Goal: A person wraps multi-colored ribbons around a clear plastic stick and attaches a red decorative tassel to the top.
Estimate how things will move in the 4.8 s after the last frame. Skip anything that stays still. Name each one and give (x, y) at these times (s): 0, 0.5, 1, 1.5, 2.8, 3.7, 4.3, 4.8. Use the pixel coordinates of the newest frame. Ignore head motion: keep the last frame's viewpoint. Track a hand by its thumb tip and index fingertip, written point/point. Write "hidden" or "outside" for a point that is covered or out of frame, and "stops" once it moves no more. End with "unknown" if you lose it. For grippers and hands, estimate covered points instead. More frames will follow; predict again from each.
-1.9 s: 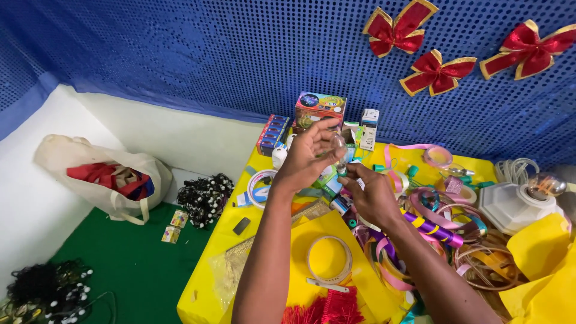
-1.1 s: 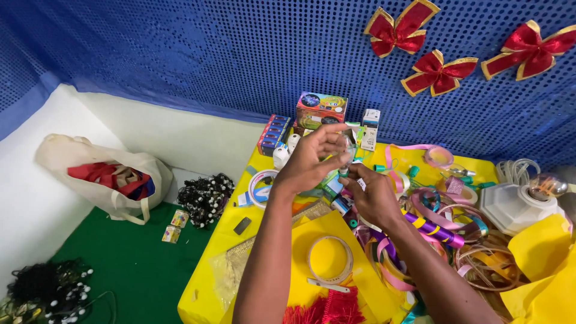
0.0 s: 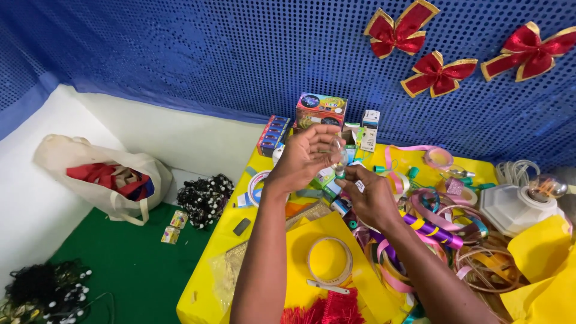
clear candle light bulb: (337, 151) (343, 152) (330, 155) (320, 135) (326, 123) (335, 133) (335, 142) (337, 144)
purple and yellow striped stick: (430, 230) (430, 230) (436, 232) (439, 223) (369, 168) (371, 167) (367, 171) (367, 171)
small green bulb socket: (340, 175) (340, 167) (339, 158) (339, 149) (353, 151) (359, 155) (356, 160) hidden
left hand: (344, 158)/(340, 129) (350, 171)/(345, 129) (349, 169)/(342, 162) (345, 155)/(331, 132) (352, 148)/(340, 122) (360, 152)/(349, 132) (359, 160)/(351, 130) (360, 167)/(353, 145)
right hand: (338, 183)/(341, 176) (337, 182)/(340, 180) (346, 201)/(345, 185) (357, 179)/(358, 157) (356, 174)/(364, 152) (359, 173)/(366, 152) (358, 176)/(364, 156) (355, 178)/(360, 158)

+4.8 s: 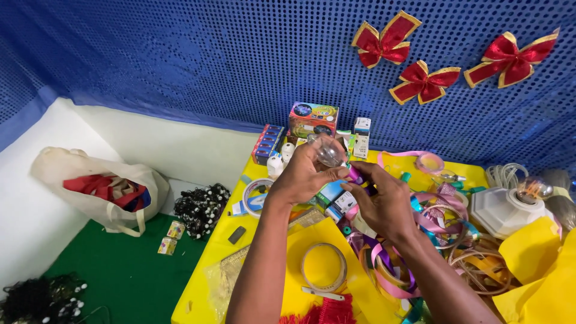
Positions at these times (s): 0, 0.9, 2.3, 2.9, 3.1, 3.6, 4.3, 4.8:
clear candle light bulb: (328, 151) (326, 137) (325, 134) (327, 129) (325, 128) (329, 127) (315, 114) (294, 100)
purple and yellow striped stick: (358, 176) (365, 179) (358, 172) (356, 163) (356, 168) (363, 173) (368, 184) (352, 174)
small green bulb socket: hidden hidden hidden hidden hidden (346, 148) (330, 136) (310, 123)
left hand: (350, 173)/(343, 152) (350, 155)/(339, 146) (348, 154)/(340, 149) (352, 150)/(344, 149) (347, 148)/(341, 146) (347, 147)/(342, 147) (341, 141)/(333, 135) (316, 129)/(309, 122)
right hand: (347, 183)/(351, 164) (355, 184)/(364, 150) (359, 178)/(356, 157) (363, 177)/(347, 161) (359, 176)/(354, 156) (354, 181)/(365, 150) (381, 180)/(376, 153) (375, 203)/(369, 193)

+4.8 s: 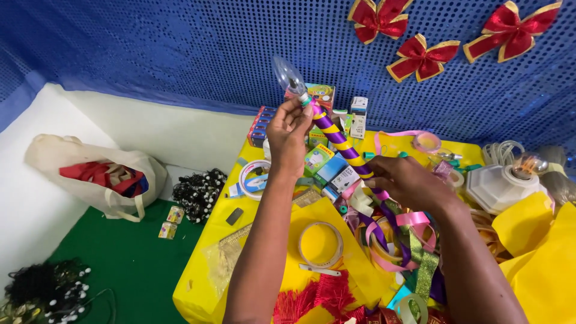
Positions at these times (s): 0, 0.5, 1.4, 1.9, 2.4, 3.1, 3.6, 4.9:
clear candle light bulb: (289, 77) (295, 77) (291, 82) (297, 82) (300, 85) (304, 86) (305, 87) (331, 109)
purple and yellow striped stick: (348, 153) (350, 153) (353, 158) (359, 163) (357, 160) (353, 154) (356, 159) (370, 193)
red fringe tassel: (317, 295) (317, 295) (317, 295) (317, 295) (293, 301) (343, 226) (388, 194) (372, 202)
small green bulb socket: (305, 102) (313, 103) (309, 104) (314, 105) (318, 106) (321, 108) (321, 109) hidden
left hand: (312, 108)/(304, 100) (312, 108)/(310, 104) (313, 111)/(311, 106) (319, 112)/(317, 107) (320, 112)/(319, 106) (322, 113)/(321, 109) (324, 113)/(323, 108) (343, 130)/(364, 131)
right hand: (372, 182)/(366, 172) (371, 185)/(367, 174) (409, 160)/(411, 149) (333, 292)/(343, 276) (321, 286)/(321, 290) (361, 203)/(366, 201) (448, 170)/(451, 166) (385, 174)/(375, 149)

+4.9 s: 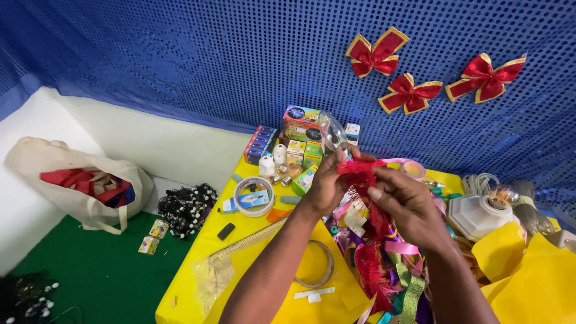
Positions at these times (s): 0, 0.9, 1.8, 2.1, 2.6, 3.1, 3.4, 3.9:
clear candle light bulb: (331, 131) (298, 130) (335, 136) (321, 130) (311, 134) stops
purple and yellow striped stick: (364, 212) (351, 192) (382, 216) (377, 212) (337, 167) (335, 167) stops
red fringe tassel: (372, 216) (369, 204) (383, 190) (363, 201) (352, 198) (352, 198) (350, 197) (346, 197)
small green bulb socket: hidden (312, 149) (348, 162) (335, 154) (324, 153) stops
left hand: (341, 151)/(360, 154) (334, 140)/(331, 146) (380, 183)/(362, 163) (368, 166)/(350, 156) (355, 157)/(338, 155) stops
right hand: (378, 195)/(369, 171) (373, 212)/(366, 203) (389, 173)/(403, 149) (390, 175)/(397, 151) (360, 236)/(373, 244) (368, 233)/(375, 245) (350, 250)/(364, 249) (367, 235)/(353, 208)

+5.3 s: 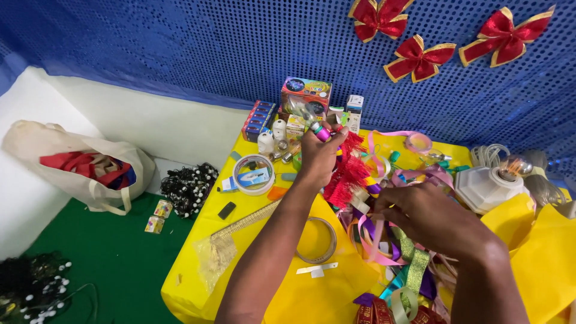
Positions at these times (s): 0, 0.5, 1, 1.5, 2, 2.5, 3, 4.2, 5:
clear candle light bulb: (301, 110) (308, 107) (310, 107) (307, 107) (327, 106) (344, 107) (337, 106) (334, 113) (333, 111)
purple and yellow striped stick: (367, 182) (374, 186) (335, 139) (366, 181) (379, 187) (381, 181) (374, 170) (375, 180) (379, 184)
red fringe tassel: (348, 173) (353, 171) (351, 174) (354, 174) (358, 209) (357, 224) (390, 181) (402, 177) (440, 178)
small green bulb socket: (318, 129) (322, 128) (325, 128) (323, 128) hidden hidden hidden (348, 139) (348, 137)
left hand: (345, 130)/(332, 129) (351, 131)/(336, 129) (359, 129)/(342, 126) (355, 127)/(340, 127) (347, 122)/(355, 131) (357, 131)/(373, 139) (357, 129)/(368, 127) (371, 155)/(363, 145) (372, 162)/(363, 143)
right hand: (380, 213)/(374, 217) (407, 176)/(411, 176) (365, 174)/(367, 176) (381, 198)/(376, 197) (373, 160)/(382, 153) (379, 149)/(379, 148) (432, 132)/(431, 127) (437, 158)/(432, 170) (500, 186)/(483, 188)

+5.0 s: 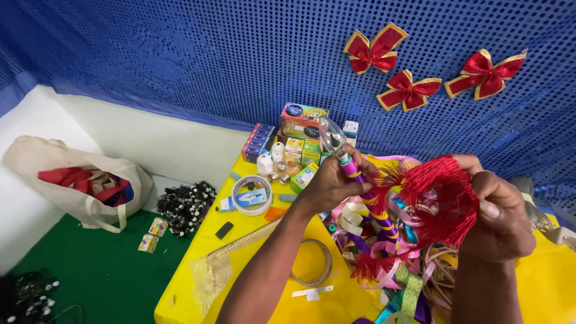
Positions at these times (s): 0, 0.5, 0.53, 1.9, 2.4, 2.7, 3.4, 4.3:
clear candle light bulb: (331, 137) (316, 150) (317, 150) (307, 150) (307, 149) (309, 150) (311, 145) (344, 126)
red fringe tassel: (432, 202) (420, 191) (421, 191) (358, 250) (359, 250) (359, 250) (361, 251) (372, 248)
small green bulb socket: (346, 161) (335, 170) (336, 170) (328, 169) (327, 169) (328, 169) (330, 165) (358, 151)
left hand: (368, 186)/(359, 167) (366, 179)/(366, 170) (367, 179)/(367, 171) (357, 181)/(374, 156) (352, 183)/(373, 164) (355, 183)/(374, 164) (359, 173)/(371, 158) (367, 162)/(363, 149)
right hand: (487, 211)/(472, 213) (469, 210)/(458, 213) (468, 211)/(458, 213) (394, 181)/(392, 179) (393, 183)/(390, 169) (386, 187)/(383, 175) (421, 162)/(413, 152) (429, 158)/(428, 158)

